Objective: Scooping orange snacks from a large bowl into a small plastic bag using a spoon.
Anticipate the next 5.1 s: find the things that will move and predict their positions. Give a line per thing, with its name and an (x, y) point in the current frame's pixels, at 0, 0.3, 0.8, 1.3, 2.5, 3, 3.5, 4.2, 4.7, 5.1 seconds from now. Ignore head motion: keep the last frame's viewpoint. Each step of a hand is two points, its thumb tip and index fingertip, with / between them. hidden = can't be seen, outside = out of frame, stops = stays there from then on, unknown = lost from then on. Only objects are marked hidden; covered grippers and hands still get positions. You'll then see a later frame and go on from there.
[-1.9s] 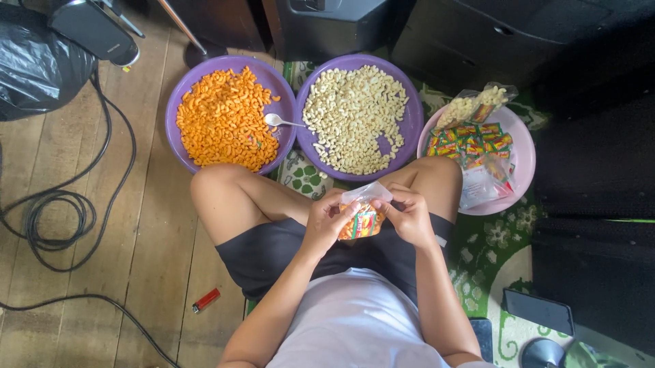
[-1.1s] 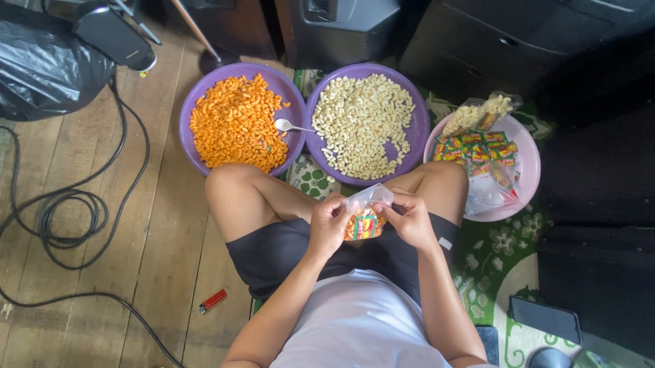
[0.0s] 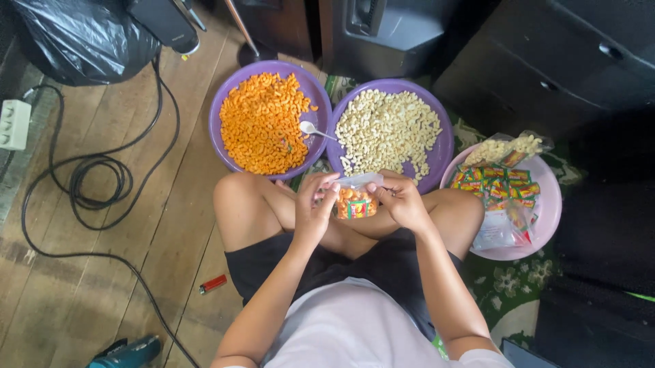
small clear plastic snack bag with colorful label: (356, 199) (325, 175) (292, 148) (292, 145) stops
left hand: (337, 185)/(338, 174) (309, 161)/(306, 164) (285, 151)/(285, 150) (288, 146)/(284, 146) (294, 155)/(288, 150) (290, 150)/(284, 145) stops
right hand: (368, 185)/(368, 195) (336, 156)/(336, 173) (296, 137)/(297, 147) (295, 139)/(295, 136) (311, 146)/(302, 139) (321, 137)/(331, 133) (325, 134)/(323, 135) (324, 131)/(324, 127) (331, 146)/(329, 143) (319, 142)/(316, 140)

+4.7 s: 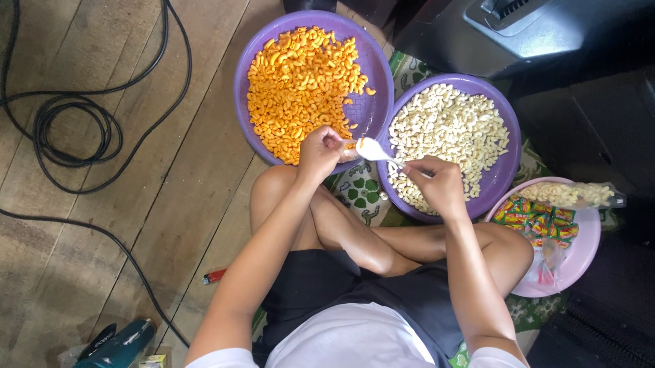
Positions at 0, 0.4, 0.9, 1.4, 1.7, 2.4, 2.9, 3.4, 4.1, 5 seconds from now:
white plastic spoon: (381, 154) (370, 150) (367, 141) (392, 129) (391, 90) (369, 100) (370, 98) (380, 115) (361, 140) (366, 122)
right hand: (405, 170)/(403, 164) (391, 161)/(387, 156) (377, 145)/(371, 141) (427, 132)/(419, 128) (406, 96)/(402, 89) (387, 104)/(383, 98) (390, 104)/(386, 98) (407, 115)/(403, 111) (377, 149)/(370, 147) (390, 142)/(394, 121)

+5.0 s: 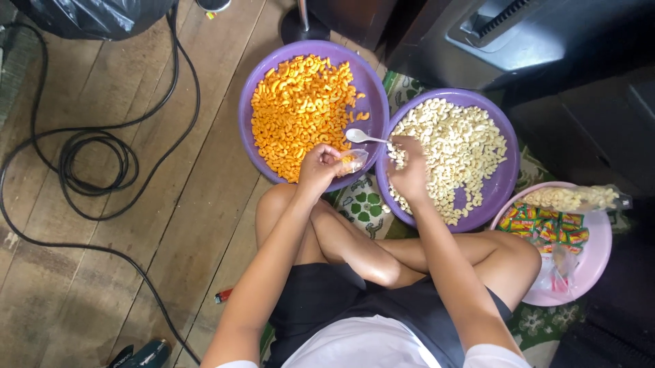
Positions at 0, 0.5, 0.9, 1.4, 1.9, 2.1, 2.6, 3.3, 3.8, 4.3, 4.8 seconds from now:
small clear plastic snack bag with colorful label: (351, 162) (411, 225) (472, 315) (484, 356) outside (488, 362) (485, 360) (486, 363) (472, 349) (457, 307) (426, 265)
left hand: (339, 164)/(339, 154) (405, 230)/(391, 179) (477, 300)/(476, 291) (499, 351)/(494, 324) (502, 365)/(501, 360) (500, 365)/(501, 356) (498, 365)/(499, 353) (492, 352)/(494, 341) (477, 333)/(481, 323) (447, 298)/(450, 283) (421, 256)/(421, 251)
right hand: (389, 157)/(391, 137) (436, 205)/(425, 217) (523, 296)/(508, 304) (504, 353)/(498, 364) (514, 360)/(502, 367) (505, 351)/(499, 353) (494, 347)/(493, 351) (499, 356)/(500, 355) (495, 342)/(491, 344) (475, 307)/(475, 308) (464, 265)/(468, 257)

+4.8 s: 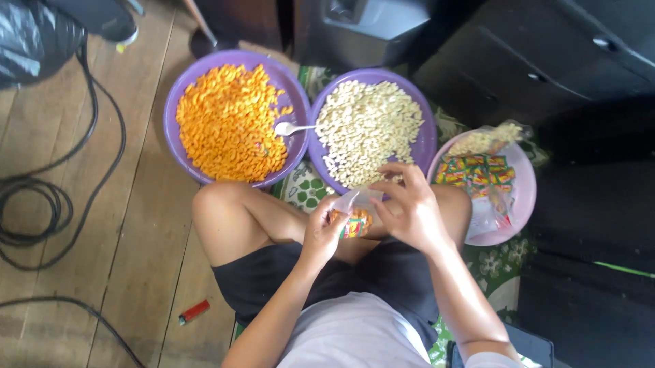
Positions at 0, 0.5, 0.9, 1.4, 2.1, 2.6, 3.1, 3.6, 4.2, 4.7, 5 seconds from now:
small clear plastic snack bag with colorful label: (355, 216) (286, 160) (261, 141) (269, 152) stops
white plastic spoon: (293, 129) (293, 129) (293, 129) (293, 129) (295, 124) (293, 116) (293, 122) (299, 125) (295, 126) (289, 131) (286, 146)
left hand: (349, 209)/(348, 205) (285, 165)/(281, 161) (257, 150)/(255, 147) (254, 149)/(257, 145) (253, 142)/(256, 139) stops
right hand: (373, 197)/(372, 187) (300, 163)/(293, 159) (273, 139)/(269, 137) (283, 155)/(281, 154) (312, 129)/(316, 120) (307, 121)/(307, 122) (309, 128)/(306, 127) (316, 131)/(312, 130) (313, 131)/(310, 130) (315, 137)/(310, 134) (310, 149)/(303, 148)

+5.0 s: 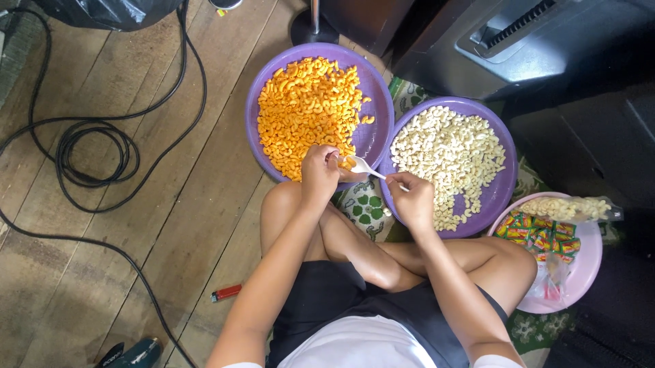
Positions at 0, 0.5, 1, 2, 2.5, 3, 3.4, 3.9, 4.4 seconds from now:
white plastic spoon: (368, 170) (364, 173) (363, 172) (393, 117) (376, 120) (378, 119) (381, 148) (361, 173) (365, 168)
right hand: (392, 181)/(386, 177) (374, 179)/(371, 175) (364, 173)/(360, 172) (407, 116)/(403, 114) (392, 121)/(386, 121) (402, 121)/(397, 120) (410, 147)/(403, 147) (368, 177)/(362, 177) (375, 173)/(372, 174)

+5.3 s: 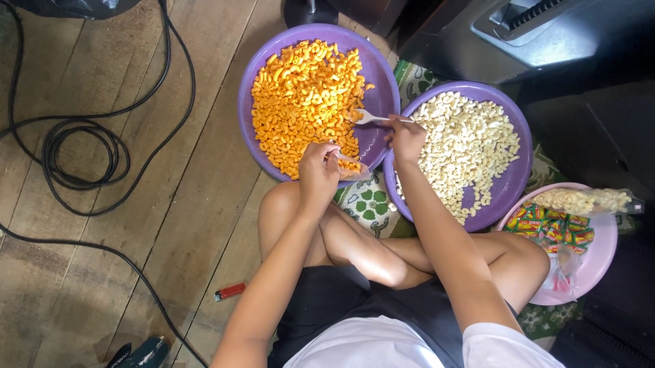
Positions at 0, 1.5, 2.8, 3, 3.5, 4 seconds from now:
small clear plastic snack bag with colorful label: (350, 168) (353, 168) (419, 218) (467, 271) outside outside
white plastic spoon: (374, 119) (391, 139) (374, 145) stops
left hand: (333, 153)/(337, 150) (336, 153)/(340, 150) (406, 231)/(408, 195) (461, 269)/(463, 259) (518, 360)/(520, 366) outside
right hand: (394, 120)/(389, 117) (415, 148)/(411, 146) (438, 217)/(443, 214) (492, 276)/(499, 269) outside outside

